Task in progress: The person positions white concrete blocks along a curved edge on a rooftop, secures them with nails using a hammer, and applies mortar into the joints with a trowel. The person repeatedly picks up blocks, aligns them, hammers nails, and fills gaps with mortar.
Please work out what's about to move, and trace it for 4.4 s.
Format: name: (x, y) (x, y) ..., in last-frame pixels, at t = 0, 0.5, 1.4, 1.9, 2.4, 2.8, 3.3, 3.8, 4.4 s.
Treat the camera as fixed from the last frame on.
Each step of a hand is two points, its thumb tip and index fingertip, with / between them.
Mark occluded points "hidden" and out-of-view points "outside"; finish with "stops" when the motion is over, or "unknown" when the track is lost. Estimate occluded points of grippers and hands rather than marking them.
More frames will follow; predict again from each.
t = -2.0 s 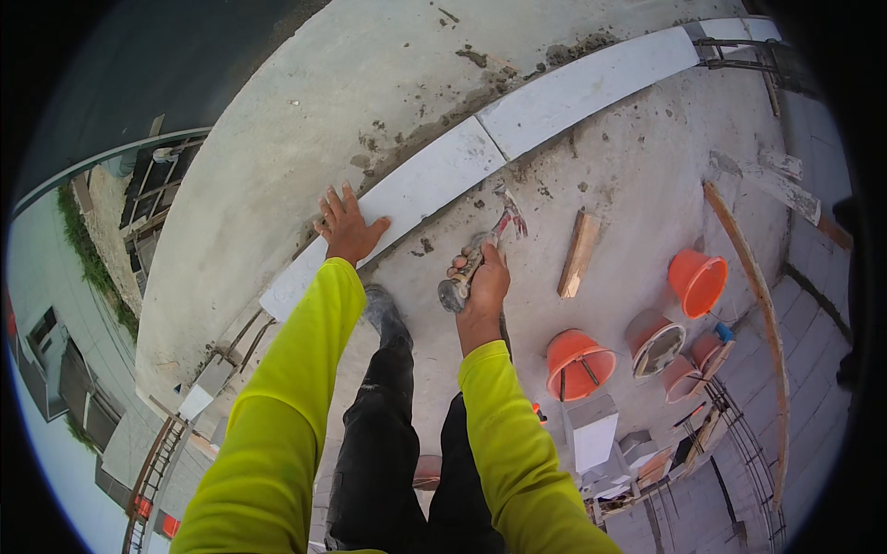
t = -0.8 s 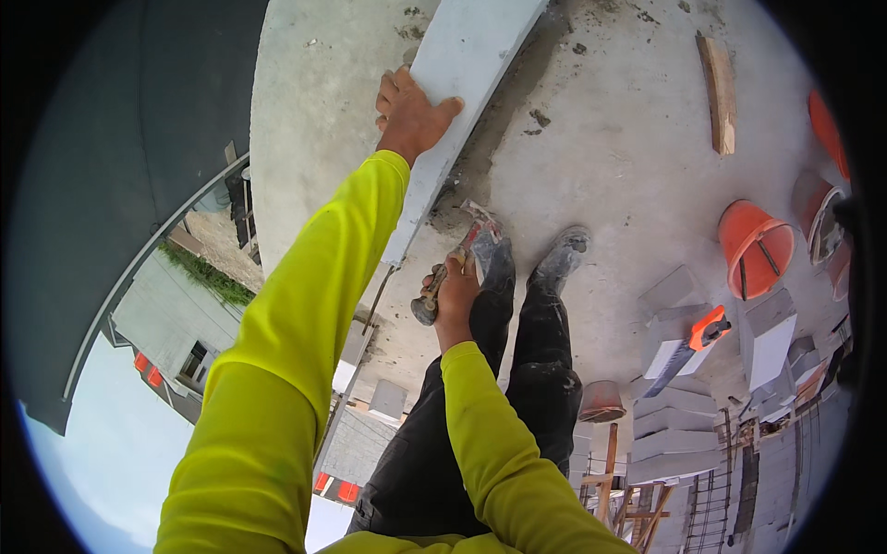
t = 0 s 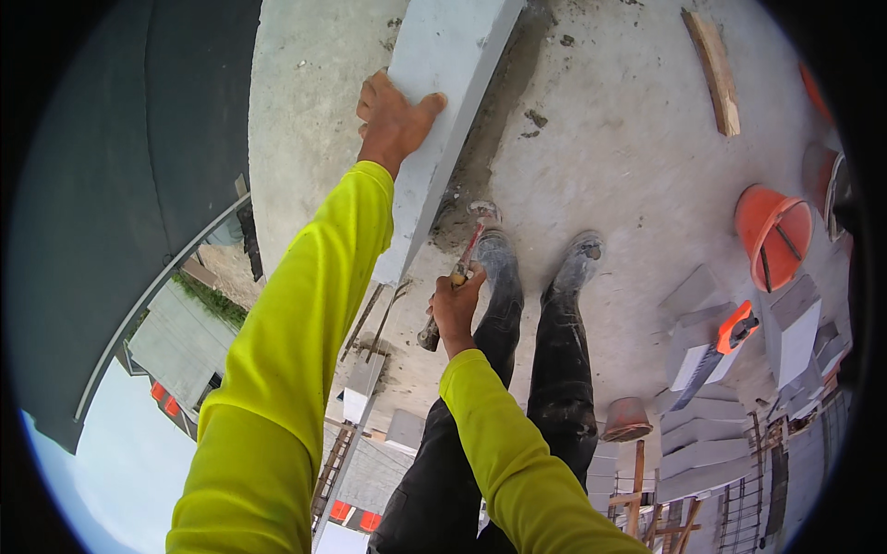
claw hammer with red and yellow handle: (463, 266) (447, 252) (444, 245) (512, 238) (531, 149) (589, 169) (544, 83) (616, 166) (618, 167)
left hand: (445, 102)/(381, 75) (441, 81)/(378, 61) (443, 84)/(380, 64) (449, 98)/(385, 72) (444, 106)/(381, 78) (444, 117)/(386, 84) (445, 124)/(393, 86) (410, 117)/(360, 81) (349, 116)/(290, 92)
right hand: (443, 274)/(460, 263) (430, 261)/(443, 252) (425, 254)/(432, 244) (494, 246)/(500, 244) (508, 163)/(515, 158) (573, 190)/(586, 164) (543, 128)/(560, 89) (617, 195)/(633, 174) (762, 218)/(762, 217)

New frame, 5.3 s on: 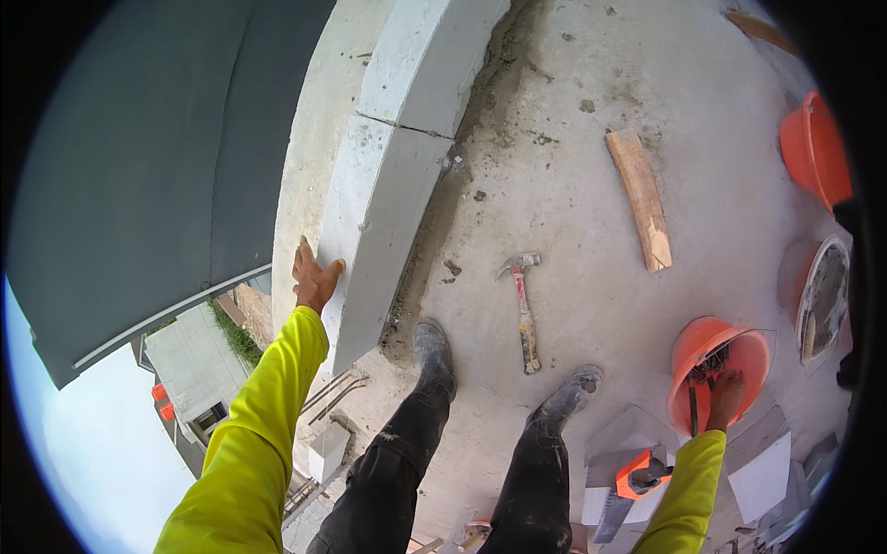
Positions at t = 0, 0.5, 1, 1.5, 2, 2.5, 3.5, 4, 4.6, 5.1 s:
claw hammer with red and yellow handle: (524, 310) (524, 310) (524, 310) (534, 308) (541, 207) (521, 178) (514, 167) (506, 165) (498, 172) (505, 164)
steel nail: hidden (564, 360) (499, 230) (507, 129) (504, 113) (499, 109) (483, 100) (481, 106) hidden hidden
left hand: (342, 264)/(301, 237) (433, 317)/(437, 312) (492, 214)/(499, 219) (498, 120)/(501, 121) (492, 108)/(497, 108) (490, 105)/(494, 107) (481, 103)/(487, 103) (477, 104)/(483, 103) (406, 97)/(375, 61) (418, 110)/(389, 65)
right hand: (727, 372)/(727, 376) (572, 388)/(575, 389) (520, 293)/(542, 280) (522, 326)/(537, 319) (531, 209)/(526, 212) (504, 183)/(506, 192) (495, 177)/(504, 179) (495, 177)/(505, 178) (482, 181)/(491, 180) (480, 172)/(491, 174)

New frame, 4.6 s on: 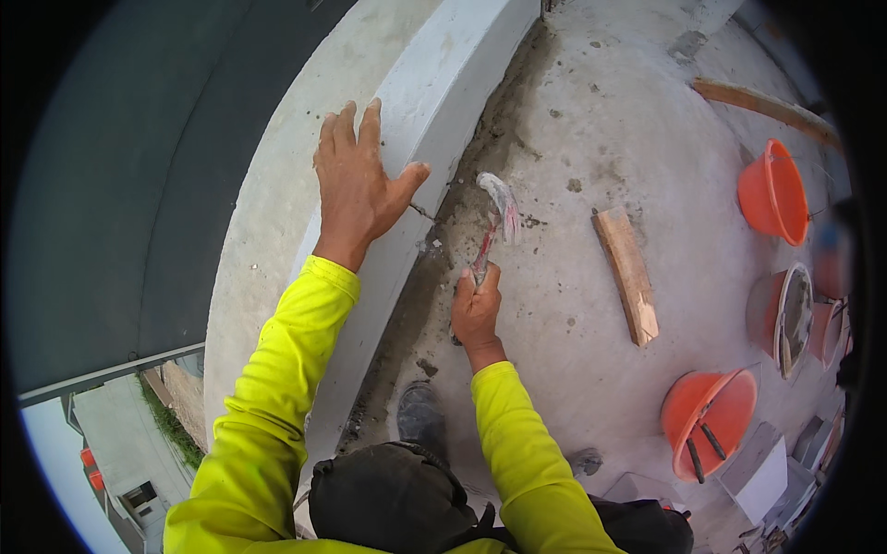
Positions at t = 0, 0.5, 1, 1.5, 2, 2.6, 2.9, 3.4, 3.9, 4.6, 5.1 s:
claw hammer with red and yellow handle: (482, 258) (490, 249) (477, 253) (500, 246) (514, 274) (521, 276) (529, 262) (468, 257) (509, 242) (503, 231) (502, 249)
left hand: (407, 160)/(378, 109) (408, 179)/(380, 122) stops
right hand: (468, 268)/(475, 267) (466, 258)/(476, 261) (463, 255)/(471, 259) (469, 255)/(477, 257) (476, 258)/(481, 259) (488, 263)/(490, 264) (490, 258)/(490, 260) (452, 251)/(471, 253) (477, 250)/(486, 250) (469, 242)/(479, 244) (483, 251)/(484, 259)

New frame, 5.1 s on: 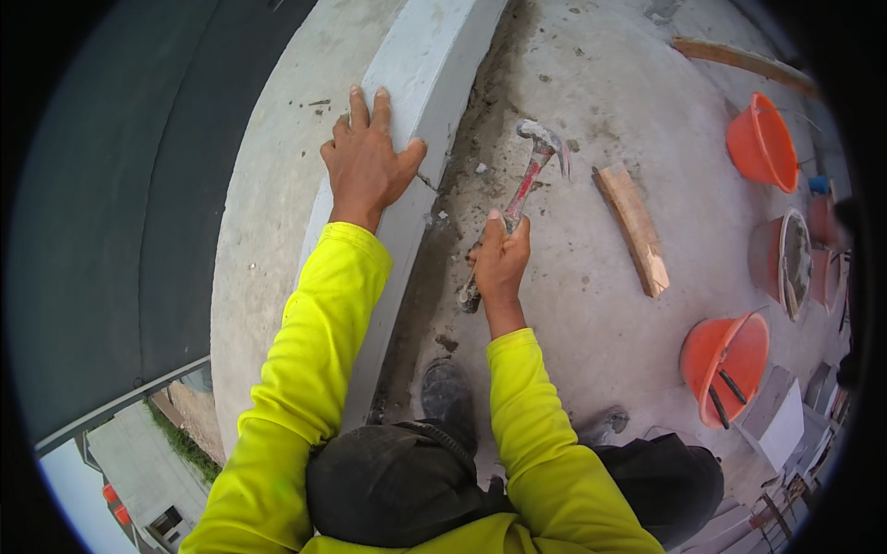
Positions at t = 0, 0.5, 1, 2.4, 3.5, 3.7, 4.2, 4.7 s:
claw hammer with red and yellow handle: (513, 212) (471, 230) (463, 218) (465, 235) (505, 282) (508, 272) (502, 277) (438, 302)
left hand: (412, 146)/(377, 93) (413, 142)/(376, 93) (413, 142)/(377, 93) (415, 141)/(378, 92) (377, 328)/(328, 284) (408, 351)/(362, 299) (356, 392)/(301, 371) (356, 391)/(300, 368)
right hand: (493, 216)/(494, 225) (465, 214)/(459, 225) (449, 223)/(466, 219) (466, 221)/(459, 233) (497, 271)/(499, 286) (499, 266)/(503, 279) (497, 259)/(493, 279) (432, 281)/(433, 299)

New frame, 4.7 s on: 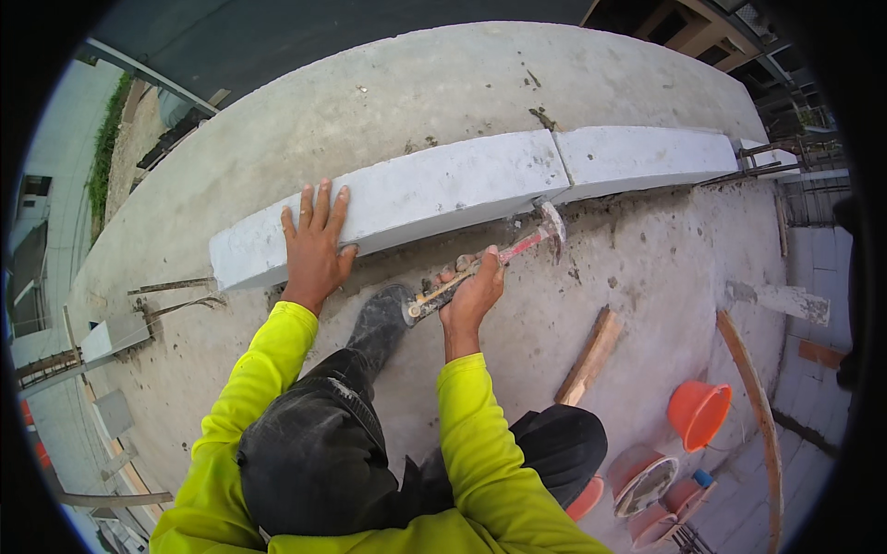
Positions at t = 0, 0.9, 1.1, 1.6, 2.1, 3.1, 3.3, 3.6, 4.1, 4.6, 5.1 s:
claw hammer with red and yellow handle: (485, 265) (488, 293) (466, 297) (410, 292) (435, 203) (464, 191) (471, 214) (541, 319) (532, 373) stops
mortar trowel with wooden handle: (635, 493) (635, 493) (635, 493) (635, 493) (635, 493) (635, 493) (635, 493) (635, 493) (654, 482) (636, 493) (641, 492)
left hand: (349, 248)/(345, 190) (350, 226)/(354, 186) (340, 221)/(357, 186) (336, 223)/(356, 186) (331, 222)/(330, 168) (320, 228)/(332, 179) (314, 227)/(327, 178) (298, 213)/(314, 168) (292, 206)/(309, 161) (293, 199)/(309, 154) (278, 177)/(295, 139)
right hand: (499, 251)/(482, 259) (483, 285)/(474, 292) (453, 322)/(457, 310) (420, 307)/(410, 282) (441, 235)/(435, 196) (472, 230)/(475, 185) (488, 256)/(494, 220) (555, 347)/(561, 325) (644, 476)/(651, 475) (629, 498)/(635, 498) (634, 494)/(628, 500)

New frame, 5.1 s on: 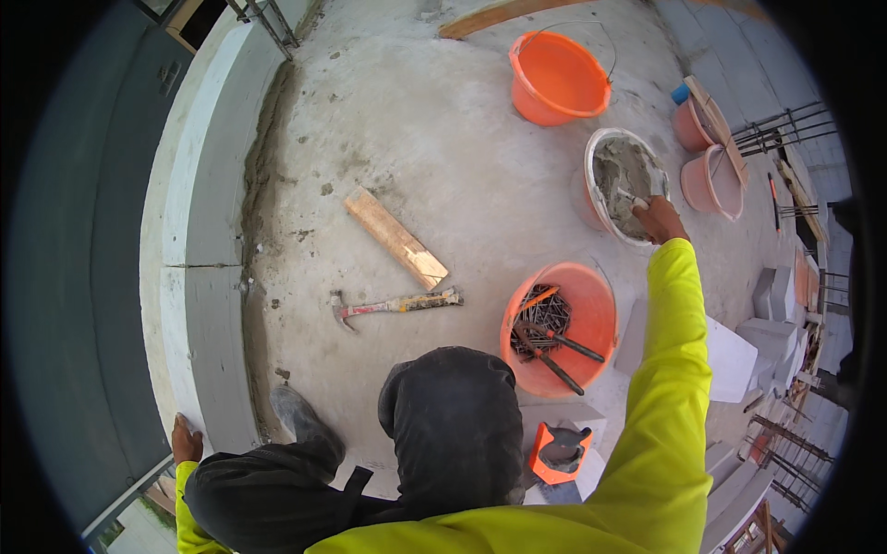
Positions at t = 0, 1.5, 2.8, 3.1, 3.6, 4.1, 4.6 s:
mortar trowel with wooden handle: (633, 198) (225, 307) (208, 326) (221, 322) (232, 315) (245, 305) (329, 234)
left hand: (195, 435)/(177, 414) (205, 406)/(181, 395) stops
right hand: (636, 208)/(645, 215) (250, 335)/(257, 315) (247, 366)/(238, 325) (255, 362)/(249, 321) (258, 354)/(257, 316) (265, 335)/(269, 308) (385, 288)/(387, 240)

